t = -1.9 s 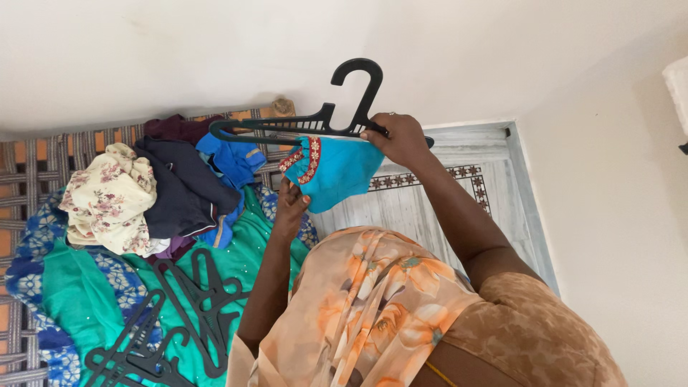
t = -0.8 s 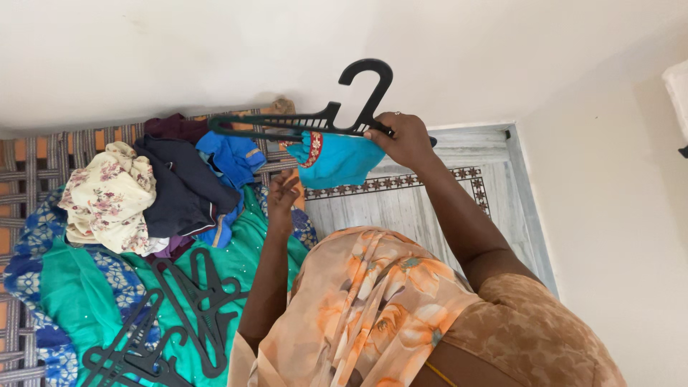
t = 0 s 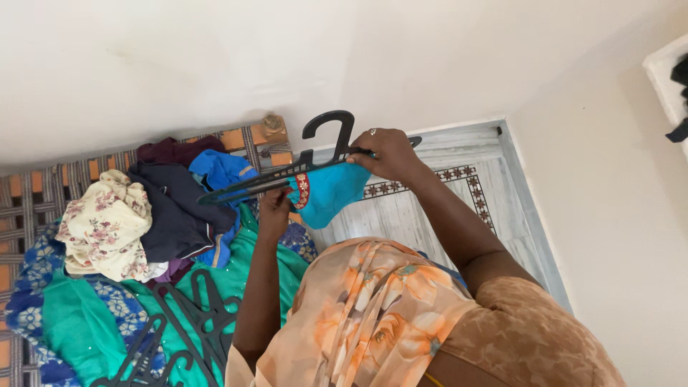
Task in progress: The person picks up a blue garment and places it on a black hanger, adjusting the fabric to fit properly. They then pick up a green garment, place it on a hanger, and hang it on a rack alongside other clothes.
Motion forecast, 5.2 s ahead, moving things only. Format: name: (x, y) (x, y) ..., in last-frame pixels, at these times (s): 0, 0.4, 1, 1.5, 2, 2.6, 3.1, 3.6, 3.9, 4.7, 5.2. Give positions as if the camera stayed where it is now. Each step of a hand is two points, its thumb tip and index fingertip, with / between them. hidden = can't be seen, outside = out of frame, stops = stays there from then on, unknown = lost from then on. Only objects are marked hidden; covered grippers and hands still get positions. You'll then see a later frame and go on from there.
turquoise blouse with red trim: (329, 190) (325, 196) (315, 207) (306, 194) (313, 190) (331, 174) (305, 169) (309, 153) (302, 175) (306, 199) (319, 171)
black plastic hanger: (312, 164) (307, 169) (292, 164) (277, 157) (283, 152) (297, 140) (281, 137) (289, 133) (295, 141) (304, 171) (324, 156)
left hand: (289, 200)/(292, 192) (283, 214)/(277, 184) (289, 196)/(285, 188) (273, 193)/(268, 182) (281, 196)/(280, 195) (261, 203)/(267, 198) (249, 199)/(256, 197) (259, 191)/(263, 187) (259, 191)/(263, 191) (257, 199)/(262, 190) (239, 173)/(201, 135)
right hand: (348, 161)/(355, 152) (343, 167)/(349, 153) (327, 162)/(334, 136) (322, 164)/(322, 147) (334, 152)/(337, 165) (340, 132)/(338, 138) (322, 160)/(324, 146) (299, 195)/(296, 179) (314, 192)/(308, 178) (350, 168)/(350, 151) (364, 163)/(370, 160)

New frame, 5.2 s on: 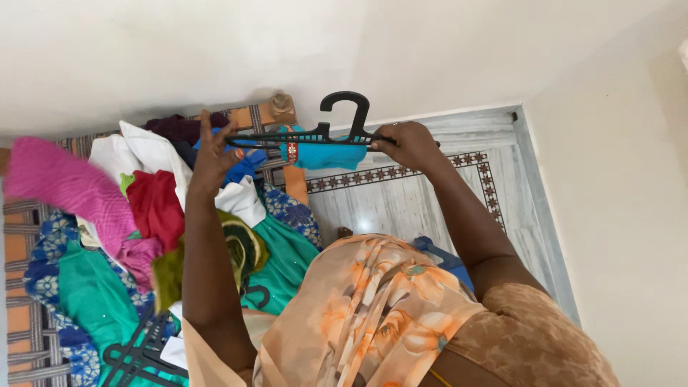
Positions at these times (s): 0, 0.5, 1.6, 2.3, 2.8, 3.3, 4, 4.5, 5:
turquoise blouse with red trim: (326, 152) (326, 172) (305, 190) (301, 189) (310, 195) (295, 189) (294, 193) (311, 211) (314, 179)
black plastic hanger: (331, 137) (332, 136) (307, 176) (305, 174) (310, 185) (299, 181) (297, 176) (300, 186) (301, 181)
olive green blouse: (220, 256) (220, 256) (220, 256) (220, 256) (228, 249) (119, 145) (175, 174) stops
white garment: (156, 159) (156, 159) (156, 159) (178, 181) (197, 273) stops
left hand: (245, 151)/(207, 111) (298, 162)/(292, 142) (227, 231)/(190, 217) (191, 211)/(160, 218) (206, 220)/(205, 218) (76, 181)/(79, 160) (195, 221)/(218, 171) (294, 211)/(290, 199) (238, 223)/(221, 173)
right hand: (372, 145)/(379, 142) (377, 144)/(382, 141) (352, 179)/(356, 175) (347, 177)/(350, 173) (354, 188)/(358, 183) (342, 183)/(347, 179) (341, 177)/(346, 169) (345, 183)/(348, 176) (350, 175)/(353, 169)

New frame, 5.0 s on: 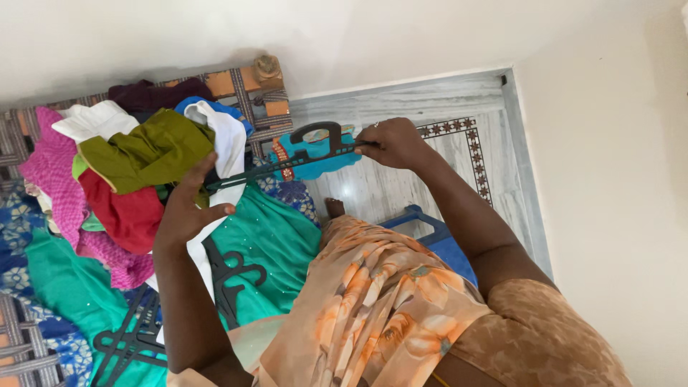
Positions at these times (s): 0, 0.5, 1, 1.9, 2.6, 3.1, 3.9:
turquoise blouse with red trim: (317, 157) (297, 154) (308, 175) (280, 152) (269, 177) (267, 197) (247, 302)
black plastic hanger: (303, 160) (291, 129) (287, 137) (266, 131) (247, 170) (255, 189) (234, 322)
left hand: (237, 210)/(213, 155) (232, 189)/(226, 192) (234, 204)/(230, 202) (228, 199)/(223, 198) (229, 227)/(225, 228) (244, 239)/(242, 240) (267, 356)/(252, 356)
right hand: (357, 152)/(360, 145) (357, 104)/(364, 107) (322, 166)/(310, 140) (302, 167)/(300, 157) (294, 127)/(282, 98) (294, 155)/(286, 146) (231, 268)/(224, 262)

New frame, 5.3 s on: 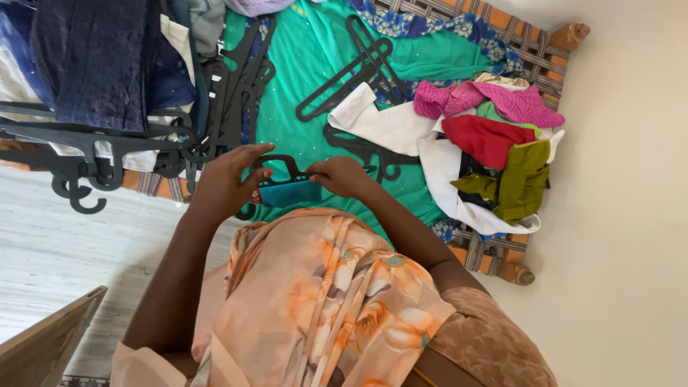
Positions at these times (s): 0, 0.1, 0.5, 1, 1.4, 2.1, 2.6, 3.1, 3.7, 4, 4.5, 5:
turquoise blouse with red trim: (288, 195) (295, 199) (222, 122) outside (108, 2) (152, 6) (152, 6) (152, 6) (152, 6) (152, 6) (152, 6) hidden
black plastic hanger: (288, 177) (291, 181) (243, 106) (78, 24) (106, 73) (94, 78) (94, 78) (94, 78) (94, 78) (94, 78) hidden hidden
white garment: (414, 134) (414, 134) (414, 134) (414, 134) (414, 134) (414, 134) (407, 133) (468, 177) (427, 160) stops
bunch of crossed black hangers: (360, 67) (360, 67) (360, 67) (360, 67) (360, 67) (360, 67) (374, 63) (364, 77) (233, 115) (209, 141) (277, 67) (290, 71)
pair of black hangers: (371, 149) (371, 149) (371, 149) (371, 149) (371, 149) (371, 149) (371, 149) (371, 149) (368, 138) (366, 128) (382, 153) (322, 148)
left hand: (270, 173)/(271, 144) (270, 172)/(277, 155) (188, 83)/(198, 72) (75, 68)/(78, 62) (112, 138)/(108, 125) (263, 147)/(263, 133) (349, 102)/(334, 77) (345, 106)/(338, 106) (212, 158)/(202, 155) (198, 190)/(192, 185) (238, 78)/(237, 78) (257, 70)/(253, 66)
right hand: (312, 180)/(308, 173) (313, 183)/(310, 177) (328, 129)/(329, 112) (348, 152)/(354, 146) (359, 173)/(364, 172) (371, 149)/(387, 136) (391, 160)/(394, 151) (487, 197)/(481, 199) (386, 146)/(403, 156) (393, 132)/(399, 143) (410, 159)/(406, 162) (332, 165)/(334, 169)

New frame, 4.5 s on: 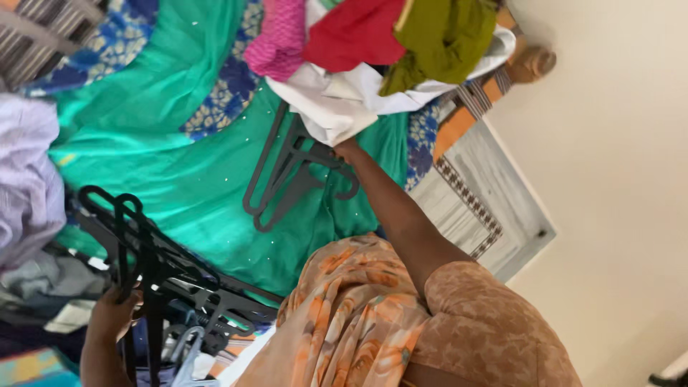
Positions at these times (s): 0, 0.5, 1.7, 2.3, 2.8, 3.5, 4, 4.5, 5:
olive green blouse: (446, 38) (446, 38) (454, 30) (466, 75) (487, 210) (564, 205) (538, 218) (566, 173) (523, 219)
pair of black hangers: (296, 167) (258, 241) (195, 235) stops
left hand: (142, 291)/(141, 284) (136, 280)/(130, 277) (421, 118)/(436, 72) (437, 134)/(461, 92) (448, 194)/(444, 183) (492, 161)/(500, 141) (491, 159)/(494, 147) (506, 187)/(519, 158) (503, 187)/(515, 156)
right hand: (320, 127)/(321, 125) (281, 230)/(286, 224) (408, 87)/(408, 80) (436, 123)/(430, 110) (468, 219)/(488, 179) (599, 210)/(602, 205) (557, 223)/(553, 208) (508, 208)/(514, 203) (499, 188)/(494, 191)

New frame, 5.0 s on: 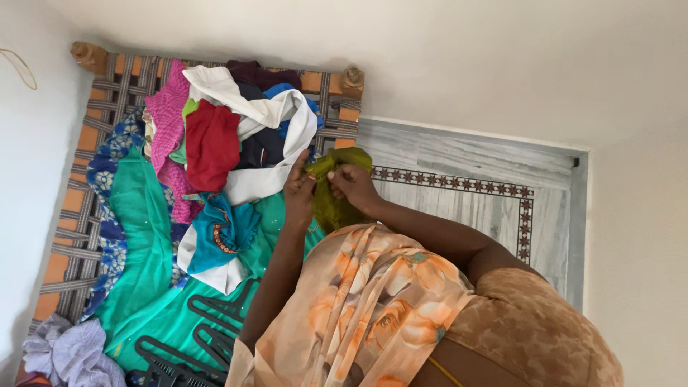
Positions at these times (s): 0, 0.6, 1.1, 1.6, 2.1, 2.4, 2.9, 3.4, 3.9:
olive green blouse: (339, 188) (323, 178) (329, 159) (322, 179) (311, 165) (316, 190) (344, 179) (296, 177) (295, 198)
left hand: (313, 178)/(306, 155) (303, 189)/(289, 139) (299, 188)/(279, 149) (297, 185)/(296, 166) (305, 169)/(310, 158) (303, 172)/(300, 151) (289, 211)/(284, 202) (226, 196)/(207, 169) (222, 196)/(218, 188)
right hand: (332, 178)/(334, 182) (333, 187)/(327, 183) (336, 159)/(325, 155) (332, 162)/(319, 152) (327, 172)/(330, 142) (317, 186)/(303, 166) (375, 138)/(372, 123) (382, 118)/(379, 112) (388, 122)/(376, 114)

